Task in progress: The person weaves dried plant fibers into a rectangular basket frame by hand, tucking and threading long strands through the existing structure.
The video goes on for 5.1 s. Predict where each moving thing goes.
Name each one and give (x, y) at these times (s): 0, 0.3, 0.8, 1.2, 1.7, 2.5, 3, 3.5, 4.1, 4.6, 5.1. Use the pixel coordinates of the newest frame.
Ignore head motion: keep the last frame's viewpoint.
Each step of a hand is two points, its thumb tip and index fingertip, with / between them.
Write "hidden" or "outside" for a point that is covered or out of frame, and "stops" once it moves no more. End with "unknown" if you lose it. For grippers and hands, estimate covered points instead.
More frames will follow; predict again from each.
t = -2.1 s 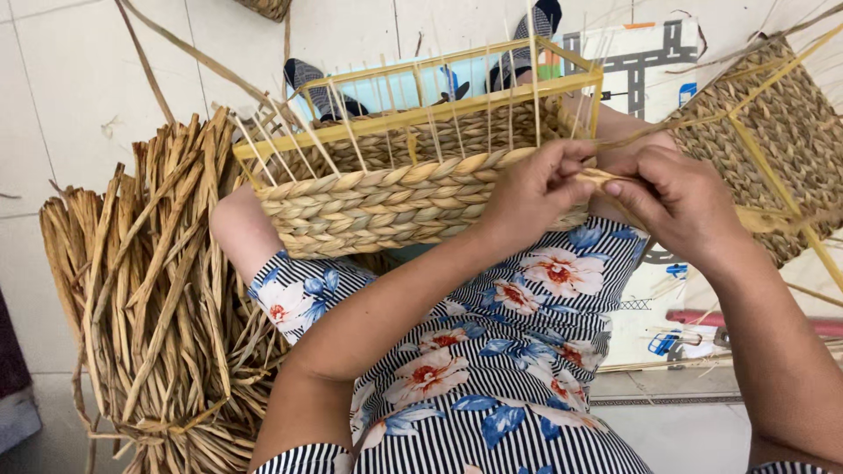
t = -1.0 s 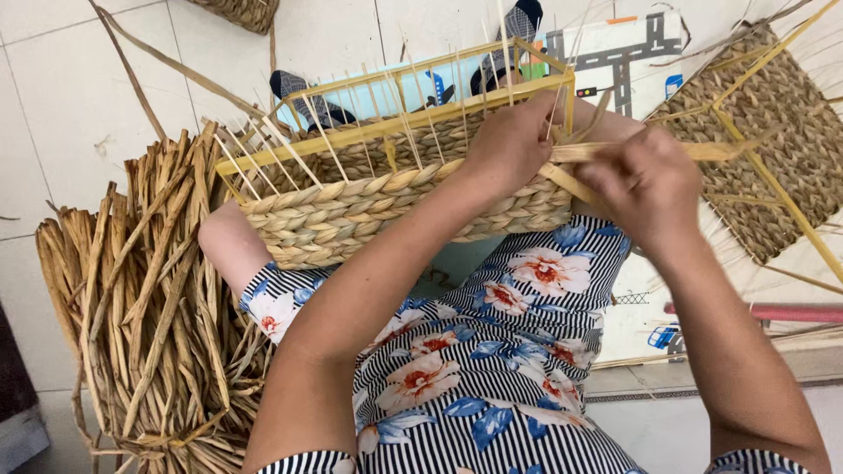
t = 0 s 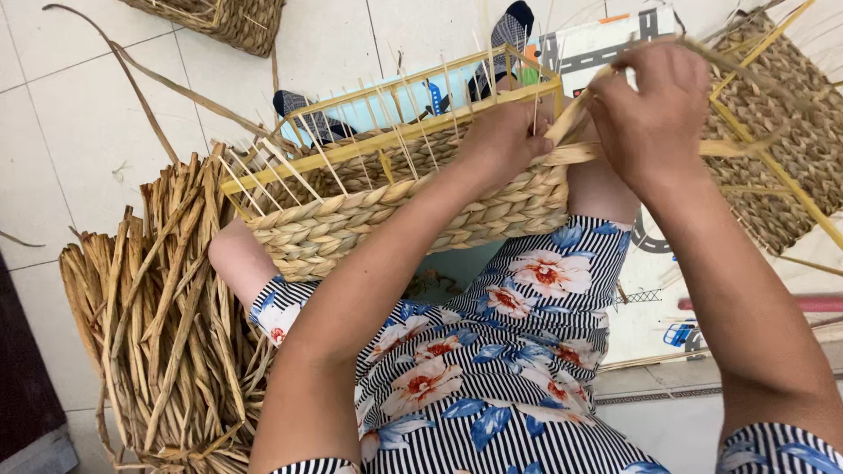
rectangular woven basket with yellow wire frame: (395, 178) (397, 177) (393, 179) (397, 174) (401, 171) (399, 174) (393, 177) (456, 163) (425, 206) (419, 209) (424, 190)
wide flat dried fiber strand: (705, 149) (696, 200) (584, 183) (605, 197) (611, 200) (593, 192) (656, 61) (514, 54) (459, 203) (428, 183) (471, 192)
thin greenish dried fiber strand: (619, 63) (595, 93) (537, 63) (540, 98) (585, 140) hidden hidden (507, 197) (440, 304) (384, 288) (433, 287)
left hand: (555, 144)/(548, 132) (552, 145)/(544, 138) (542, 149)/(539, 143) (553, 144)/(556, 145) (556, 147)/(555, 145) (593, 129)/(598, 125) (567, 135)/(567, 128) (422, 148)/(411, 138) (339, 257)/(338, 244) (346, 251)/(340, 243) (359, 235)/(360, 232)
right hand: (586, 108)/(597, 103) (564, 172)/(576, 166) (558, 112)/(564, 102) (603, 120)/(603, 125) (621, 111)/(624, 92) (627, 202)/(620, 190) (589, 141)/(609, 118) (631, 84)/(631, 78) (526, 177)/(522, 167) (371, 249)/(363, 239) (385, 234)/(379, 224)

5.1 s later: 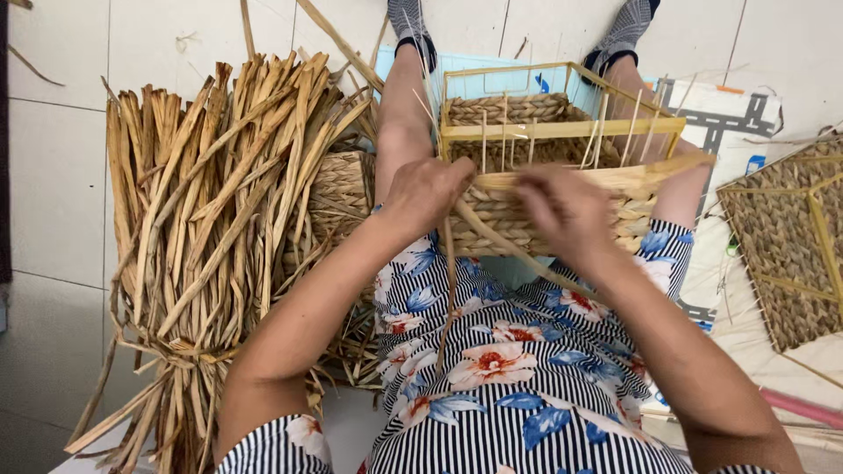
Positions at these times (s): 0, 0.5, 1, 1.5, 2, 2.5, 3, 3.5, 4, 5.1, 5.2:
wide flat dried fiber strand: (599, 178) (567, 196) (589, 234) (642, 210) (650, 235) (534, 264) (544, 259) (653, 167) (593, 62) (641, 184) (655, 186)
thin greenish dried fiber strand: (520, 257) (534, 261) (458, 234) (510, 162) (630, 109) (659, 108) (601, 190) (522, 218) (634, 197) (527, 250) (525, 247)
left hand: (464, 183)/(465, 180) (475, 175)/(473, 166) (480, 184)/(484, 179) (484, 183)/(477, 178) (478, 191)/(478, 183) (482, 185)/(484, 176) (489, 179)/(494, 168) (495, 191)/(496, 183) (491, 187)/(484, 183) (499, 185)/(509, 176) (500, 187)/(506, 179)
right hand: (518, 186)/(515, 174) (544, 199)/(549, 190) (435, 257)/(468, 230) (534, 168)/(534, 153) (496, 183)/(495, 191) (528, 191)/(527, 167) (571, 198)/(601, 188) (552, 191)/(557, 179) (507, 180)/(505, 170) (557, 195)/(555, 194) (576, 181)/(580, 169)

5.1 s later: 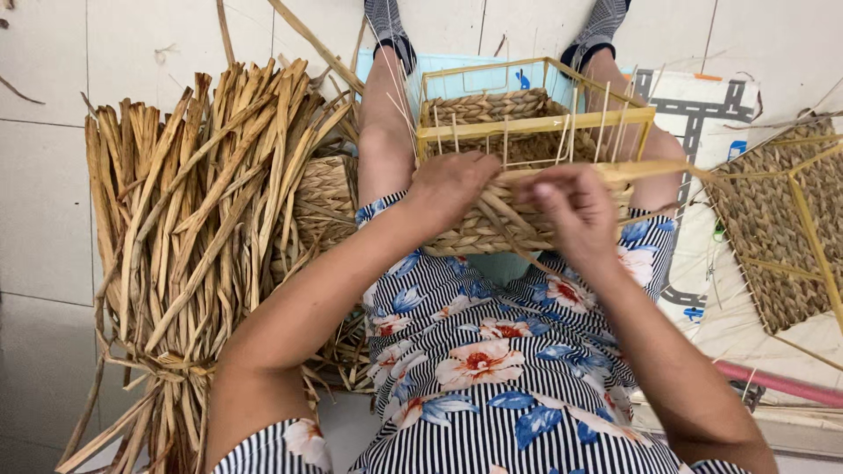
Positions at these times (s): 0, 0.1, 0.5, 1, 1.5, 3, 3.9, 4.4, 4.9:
wide flat dried fiber strand: (619, 171) (633, 172) (627, 162) (634, 195) (664, 209) (557, 234) (553, 154) (600, 141) (614, 153)
thin greenish dried fiber strand: (514, 244) (512, 241) (513, 237) (515, 214) (523, 158) (643, 179) (556, 192) (514, 198) (510, 233)
left hand: (482, 181)/(491, 172) (483, 182)/(488, 175) (477, 179)/(478, 175) (493, 185)/(494, 175) (500, 180)/(492, 174) (494, 182)/(497, 183) (522, 177)/(514, 170) stops
right hand: (538, 186)/(536, 187) (555, 172)/(558, 160) (526, 179)/(526, 165) (531, 211)/(542, 195) (541, 163)/(538, 147) (526, 187)/(537, 182) (558, 155)/(560, 142) (526, 215)/(533, 202) (519, 211)/(527, 203)

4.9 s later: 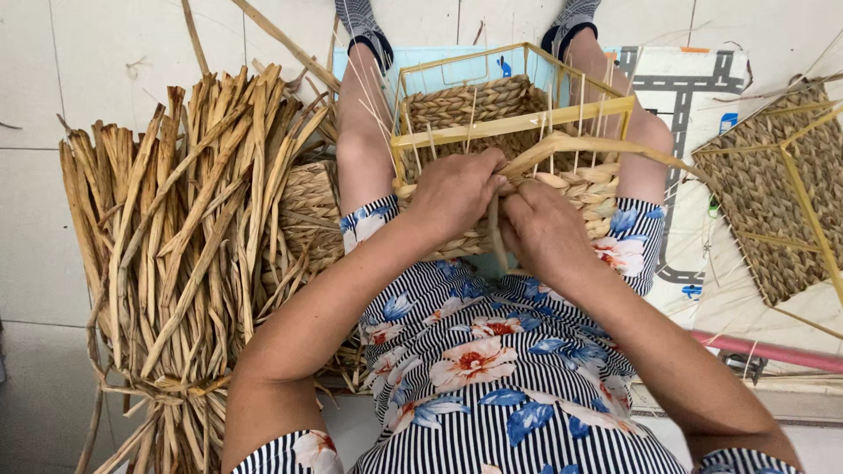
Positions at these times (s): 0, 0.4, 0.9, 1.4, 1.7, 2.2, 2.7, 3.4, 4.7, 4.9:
rectangular woven basket with yellow wire frame: (508, 151) (504, 148) (508, 142) (489, 158) (489, 153) (500, 143) (502, 137) (497, 142) (507, 140) (512, 136)
wide flat dried fiber strand: (599, 144) (672, 139) (575, 281) (512, 294) (527, 283) (535, 265) (503, 233) (543, 162) (607, 174) (608, 182)
thin greenish dried fiber strand: (497, 234) (511, 235) hidden hidden hidden (502, 228) (510, 241) (528, 248) (552, 230) (578, 236)
left hand: (503, 174)/(496, 170) (487, 181)/(490, 172) (473, 152)/(485, 130) (473, 195)/(480, 199) (466, 186)/(475, 188) (456, 161)/(468, 158) (444, 150)/(446, 153) (521, 167)/(520, 171) (483, 177)/(490, 158) (490, 172)/(497, 161)
right hand: (505, 210)/(513, 201) (509, 188)/(510, 184) (497, 201)/(499, 186) (487, 203)/(500, 191) (483, 207)/(487, 189) (482, 204)/(490, 187) (484, 203)/(493, 181) (555, 174)/(562, 147) (687, 207)/(692, 203) (691, 205)/(710, 211)

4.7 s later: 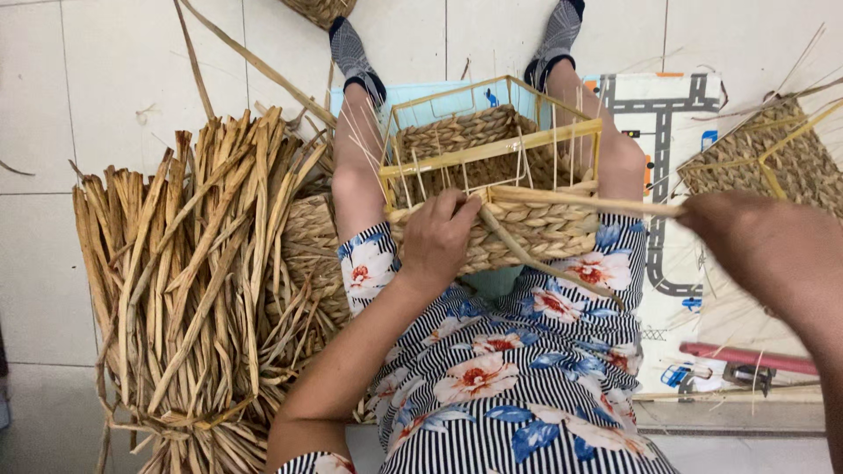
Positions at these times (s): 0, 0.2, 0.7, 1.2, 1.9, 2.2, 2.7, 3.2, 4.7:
rectangular woven basket with yellow wire frame: (490, 178) (495, 173) (489, 175) (488, 172) (477, 170) (473, 170) (471, 170) stops
wide flat dried fiber strand: (593, 203) (600, 209) (711, 198) (710, 194) (535, 218) (520, 220) (690, 215) (632, 89) (724, 202)
thin greenish dried fiber strand: (540, 266) (567, 271) (548, 224) (633, 122) (545, 190) (519, 197) (537, 211) (559, 227) (562, 162)
left hand: (470, 215)/(475, 196) (477, 209)/(482, 198) (501, 188)/(509, 182) (505, 184)/(500, 190) (496, 191)/(498, 192) (495, 183)/(486, 183) (522, 203)/(507, 198) (507, 198)/(504, 191) (531, 186)/(529, 179)
right hand: (675, 234)/(680, 229) (681, 228)/(701, 233) (548, 236)/(550, 223) (526, 196)/(522, 185) (540, 197)/(541, 174) (536, 200)/(550, 196) (553, 195)/(559, 188) (511, 174)/(523, 175) (582, 157)/(586, 148)

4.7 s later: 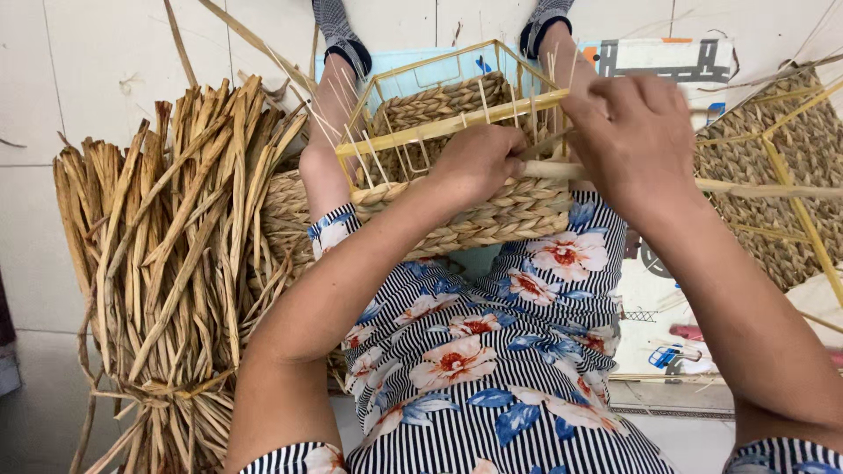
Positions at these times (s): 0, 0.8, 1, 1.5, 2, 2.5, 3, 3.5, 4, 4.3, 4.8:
rectangular woven basket with yellow wire frame: (454, 151) (484, 142) (485, 143) (511, 127) (511, 125) (477, 149) stops
wide flat dried fiber strand: (711, 186) (582, 237) (575, 245) (571, 260) stops
thin greenish dried fiber strand: (551, 141) (569, 155) (550, 150) (590, 139) (585, 144) (506, 181) (556, 168) stops
long pale dried fiber strand: hidden hidden hidden hidden hidden (271, 285) (170, 299) (170, 280) (569, 153) (572, 153) (640, 210)
left hand: (521, 168)/(520, 161) (544, 153)/(549, 144) (542, 154)/(544, 145) (292, 187)/(292, 187) (282, 242)/(274, 251) (266, 261)/(270, 261) (183, 316)/(177, 315) (321, 282)/(318, 266) (265, 206)/(266, 206) (376, 188)/(360, 157) (540, 232)/(532, 219)
right hand: (573, 137)/(578, 128) (576, 152)/(573, 142) (557, 160)/(558, 153) (609, 141)/(630, 144) (608, 141)/(620, 144) (522, 178)/(536, 170) (465, 221)/(471, 213) (386, 302)/(369, 276) (656, 222)/(653, 204) (632, 233)/(631, 212) (566, 234)/(564, 207)

